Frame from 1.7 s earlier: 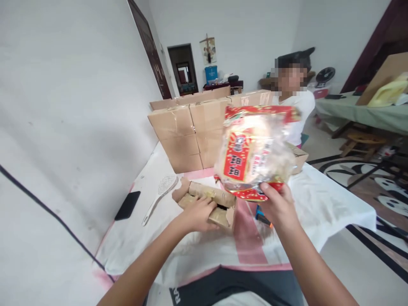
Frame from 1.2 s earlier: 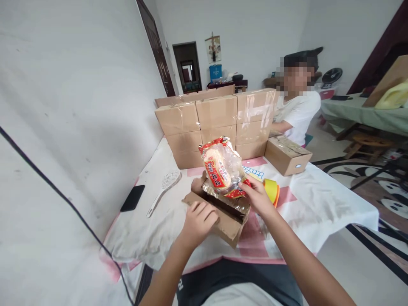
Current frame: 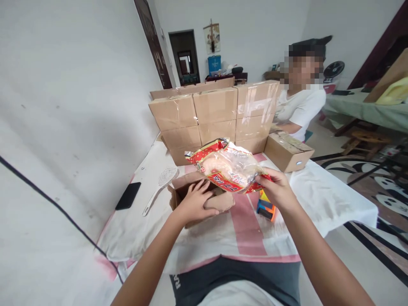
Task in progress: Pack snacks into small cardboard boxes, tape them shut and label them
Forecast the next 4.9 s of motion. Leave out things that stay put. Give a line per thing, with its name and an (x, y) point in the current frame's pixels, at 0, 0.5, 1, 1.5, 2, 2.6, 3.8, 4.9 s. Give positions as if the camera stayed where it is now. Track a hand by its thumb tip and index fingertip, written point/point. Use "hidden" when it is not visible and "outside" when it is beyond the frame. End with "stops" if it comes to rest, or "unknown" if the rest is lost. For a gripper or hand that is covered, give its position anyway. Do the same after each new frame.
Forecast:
clear and red rice cracker bag: (226, 167) (207, 149) (197, 179) (189, 188) (195, 182) (195, 182) hidden hidden
small worn cardboard box with old tape: (199, 199) (199, 195) (196, 200) (196, 198) (198, 195) (196, 192) (200, 192) (205, 189)
left hand: (219, 212)/(217, 192) (207, 196)/(200, 188) (181, 179)/(186, 180) (159, 176)/(161, 171) (183, 232)/(175, 201) (183, 219)/(178, 201) (178, 197)/(169, 189) (201, 191)/(201, 180)
right hand: (255, 177)/(252, 174) (232, 160)/(232, 157) (221, 168)/(217, 170) (205, 178)/(199, 175) (217, 179)/(209, 180) (201, 172)/(198, 170) (207, 175)/(204, 180) (223, 189)/(215, 195)

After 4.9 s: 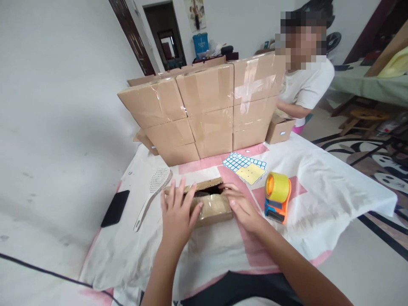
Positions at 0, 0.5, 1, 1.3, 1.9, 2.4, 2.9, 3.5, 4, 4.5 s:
small worn cardboard box with old tape: (203, 204) (198, 203) (200, 210) (200, 210) (200, 210) (200, 210) (200, 210) (196, 203) (196, 202) (196, 196)
orange and blue tape dispenser with yellow roll: (277, 196) (274, 197) (279, 218) (266, 223) (286, 251) (304, 225) (281, 205) (273, 188) stops
strip of clear tape: hidden hidden hidden hidden hidden (204, 236) (217, 229) (226, 216) (201, 189) hidden
left hand: (198, 203)/(197, 189) (211, 212)/(204, 190) (249, 240)/(246, 223) (257, 240)/(260, 238) (266, 268)/(269, 282) (165, 243)/(165, 235) (199, 229)/(201, 223) (205, 212)/(189, 190) (205, 212)/(207, 196) (204, 210)/(208, 193)
right hand: (226, 201)/(217, 207) (277, 191)/(278, 186) (290, 202)/(270, 202) (279, 215)/(261, 219) (296, 216)/(289, 246) (325, 211)/(297, 215) (278, 208)/(283, 191) (227, 209)/(233, 220) (204, 178)/(205, 171) (242, 155)/(242, 153)

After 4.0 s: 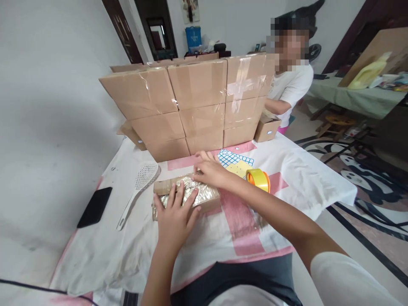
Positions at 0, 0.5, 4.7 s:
small worn cardboard box with old tape: (187, 196) (186, 193) (286, 140)
left hand: (196, 206)/(197, 191) (194, 205)/(199, 188) (250, 143)/(249, 135)
right hand: (194, 173)/(195, 166) (232, 152)/(232, 150) (298, 159)/(306, 161)

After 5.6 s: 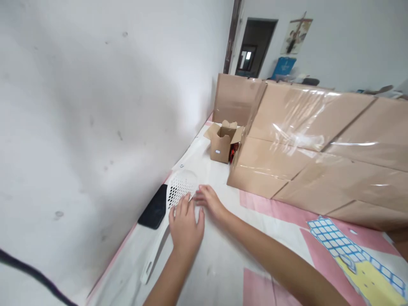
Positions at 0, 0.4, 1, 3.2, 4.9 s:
white slotted spoon: (173, 208) (199, 170) (221, 145) hidden (290, 238)
small plain cardboard box: (224, 142) (224, 142) (224, 142) hidden outside
red snack packet: (233, 153) (233, 153) (233, 153) (225, 137) hidden
left hand: (199, 211)/(196, 198) (196, 181)/(207, 163) (195, 181)/(199, 179) unknown
right hand: (197, 187)/(196, 190) (189, 201)/(185, 211) (213, 148)/(208, 147) (219, 149)/(221, 142) outside

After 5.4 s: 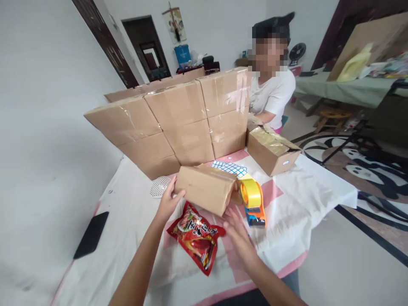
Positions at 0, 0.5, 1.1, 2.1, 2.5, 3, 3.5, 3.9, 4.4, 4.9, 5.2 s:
white slotted spoon: (161, 187) (161, 187) (116, 210) (125, 194) stops
small plain cardboard box: (205, 189) (202, 193) (205, 196) (189, 221) (185, 186) (178, 186) (160, 188) (176, 191) (176, 189) (176, 191) (181, 191)
red snack packet: (196, 236) (196, 236) (196, 236) (196, 236) (193, 231) (174, 245) (121, 238) (163, 196) (174, 187) stops
left hand: (186, 190)/(176, 176) (167, 210)/(168, 197) (141, 199)/(142, 199) (165, 185)/(168, 183) (175, 218)/(178, 214) (159, 253)/(154, 253) (129, 229)/(126, 210) (161, 206)/(165, 206) (155, 204)/(161, 194) (155, 205)/(159, 206) (159, 195)/(146, 188)
right hand: (225, 222)/(222, 209) (233, 204)/(225, 193) (232, 217)/(225, 201) (226, 252)/(224, 206) (215, 200)/(222, 165) (204, 207)/(204, 179) (170, 239)/(151, 217) (176, 190)/(173, 187) (202, 178)/(196, 177) (201, 180)/(198, 165) (198, 161)/(196, 152)

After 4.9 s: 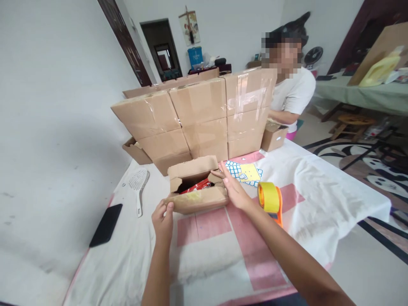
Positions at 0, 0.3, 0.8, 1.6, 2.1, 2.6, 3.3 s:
orange and blue tape dispenser with yellow roll: (270, 202) (270, 202) (272, 207) (253, 253) (258, 227) (265, 222) (276, 212)
strip of clear tape: hidden hidden hidden hidden hidden (196, 254) (218, 233)
left hand: (172, 200)/(175, 201) (176, 190)/(163, 183) (206, 194)/(199, 178) (244, 239)/(236, 203) (251, 252)/(254, 260) (177, 248)/(179, 248) (199, 239)/(200, 231)
right hand: (222, 178)/(217, 163) (218, 158)/(215, 150) (275, 192)/(282, 182) (262, 235)/(241, 229) (267, 219)/(255, 224) unknown

